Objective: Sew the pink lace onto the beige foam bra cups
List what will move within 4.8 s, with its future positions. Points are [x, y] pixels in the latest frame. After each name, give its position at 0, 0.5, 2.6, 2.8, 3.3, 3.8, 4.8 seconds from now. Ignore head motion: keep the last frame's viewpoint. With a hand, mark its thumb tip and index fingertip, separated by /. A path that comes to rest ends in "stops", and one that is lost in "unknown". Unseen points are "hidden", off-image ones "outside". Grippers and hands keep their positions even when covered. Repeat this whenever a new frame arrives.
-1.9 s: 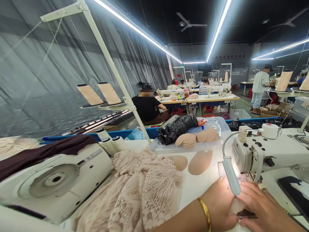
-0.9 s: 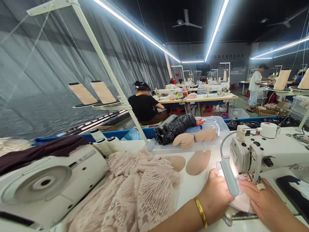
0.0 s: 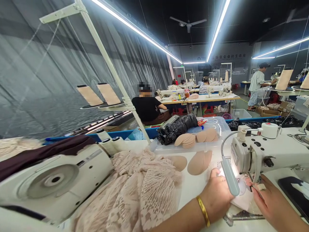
foam bra cup with pink lace: [241, 195] [242, 195] [219, 167] stops
pink lace cup piece: hidden hidden [191, 218] outside outside [218, 231] [215, 198]
metal thread snips: [254, 186] [256, 190] hidden outside stops
left hand: [229, 195]/[230, 197] [228, 195]/[231, 196] outside outside [195, 195]/[194, 190] [198, 162]/[198, 165] [202, 197]/[203, 202]

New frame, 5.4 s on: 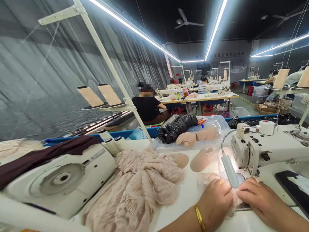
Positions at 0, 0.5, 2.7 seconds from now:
pink lace cup piece: [231, 190] [231, 190] [225, 173]
left hand: [230, 197]/[227, 204] [231, 193]/[229, 201] [223, 183]/[226, 183]
right hand: [248, 197]/[236, 199] [248, 196]/[236, 196] [250, 192]/[237, 189]

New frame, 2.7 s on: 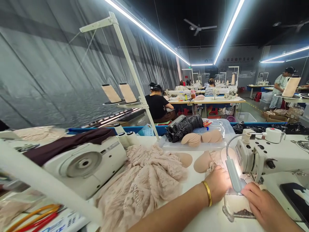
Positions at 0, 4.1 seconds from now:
pink lace cup piece: [227, 177] [250, 210]
left hand: [225, 187]/[227, 187] [244, 230]/[244, 216]

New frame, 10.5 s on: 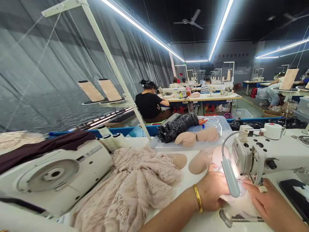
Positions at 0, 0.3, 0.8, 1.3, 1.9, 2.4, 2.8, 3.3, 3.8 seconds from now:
pink lace cup piece: [240, 200] [239, 200] [240, 202] [240, 199] [240, 200] [240, 199] [238, 200] [229, 179] [232, 194]
left hand: [226, 199]/[229, 198] [226, 199]/[228, 198] [226, 201]/[229, 199] [227, 201]/[227, 197] [231, 210]/[228, 211] [236, 209]/[229, 212] [233, 199]/[231, 200] [206, 169]/[214, 163] [228, 203]/[234, 201]
right hand: [253, 193]/[242, 185] [253, 188]/[246, 179] [255, 189]/[247, 184] [254, 190]/[246, 181] [255, 212]/[247, 216] [254, 211]/[248, 216] [251, 198]/[241, 196] [250, 197]/[238, 186] [250, 195]/[239, 189]

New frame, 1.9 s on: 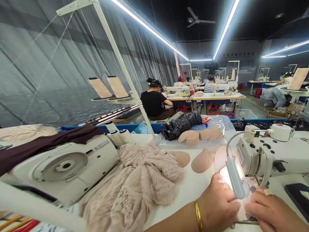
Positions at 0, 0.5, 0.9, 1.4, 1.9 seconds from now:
pink lace cup piece: [243, 201] [243, 200] [241, 201] [232, 179] [235, 195]
left hand: [233, 210]/[230, 212] [239, 209]/[232, 213] [236, 200]/[234, 200] [208, 168]/[217, 162] [231, 203]/[237, 201]
right hand: [259, 215]/[251, 218] [257, 213]/[251, 218] [254, 199]/[244, 197] [254, 199]/[241, 186] [253, 197]/[242, 190]

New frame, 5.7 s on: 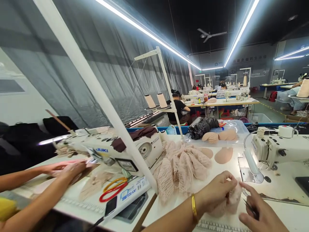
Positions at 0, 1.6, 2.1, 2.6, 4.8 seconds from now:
sheer pink lace piece: [231, 198] [234, 199] [237, 196] [236, 205] [237, 190]
metal thread snips: [251, 209] [307, 209] stops
left hand: [239, 180]/[234, 183] [238, 183]/[234, 181] [227, 180]/[227, 185] [236, 194]/[237, 186] unknown

